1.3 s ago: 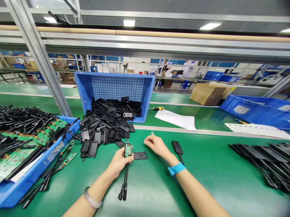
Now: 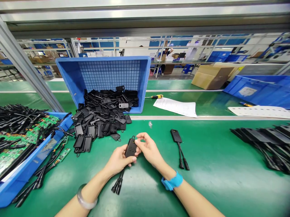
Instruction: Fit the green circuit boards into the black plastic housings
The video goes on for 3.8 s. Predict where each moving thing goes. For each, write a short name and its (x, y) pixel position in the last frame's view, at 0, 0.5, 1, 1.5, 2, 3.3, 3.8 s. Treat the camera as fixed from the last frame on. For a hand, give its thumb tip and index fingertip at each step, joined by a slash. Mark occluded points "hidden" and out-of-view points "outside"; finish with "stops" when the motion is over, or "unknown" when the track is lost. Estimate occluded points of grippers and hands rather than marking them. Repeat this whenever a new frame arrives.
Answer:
black plastic housing base: (130, 149) (133, 144) (170, 135) stops
black plastic housing cover: (131, 148) (133, 142) (170, 134) stops
green circuit board with black cables: hidden hidden hidden (46, 151) (129, 148) (123, 147) (123, 144)
black plastic housing base: (87, 144) (87, 144) (87, 144) (87, 144) hidden (122, 150) (120, 144)
left hand: (140, 158)/(138, 151) (140, 160)/(133, 137) (126, 151)/(127, 138) (39, 166)/(45, 160) (93, 152)/(92, 143) (119, 139)/(120, 134) (130, 150)/(126, 136)
right hand: (135, 140)/(136, 139) (132, 145)/(134, 133) (156, 136)/(153, 130) (138, 146)/(134, 142) (125, 154)/(121, 150) (131, 151)/(126, 147) (131, 150)/(124, 144)

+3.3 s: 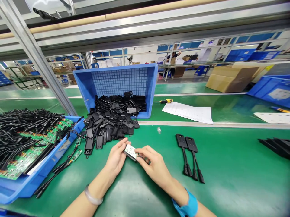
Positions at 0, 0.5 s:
black plastic housing base: (129, 154) (128, 148)
left hand: (127, 143)/(127, 139) (137, 154)/(133, 140)

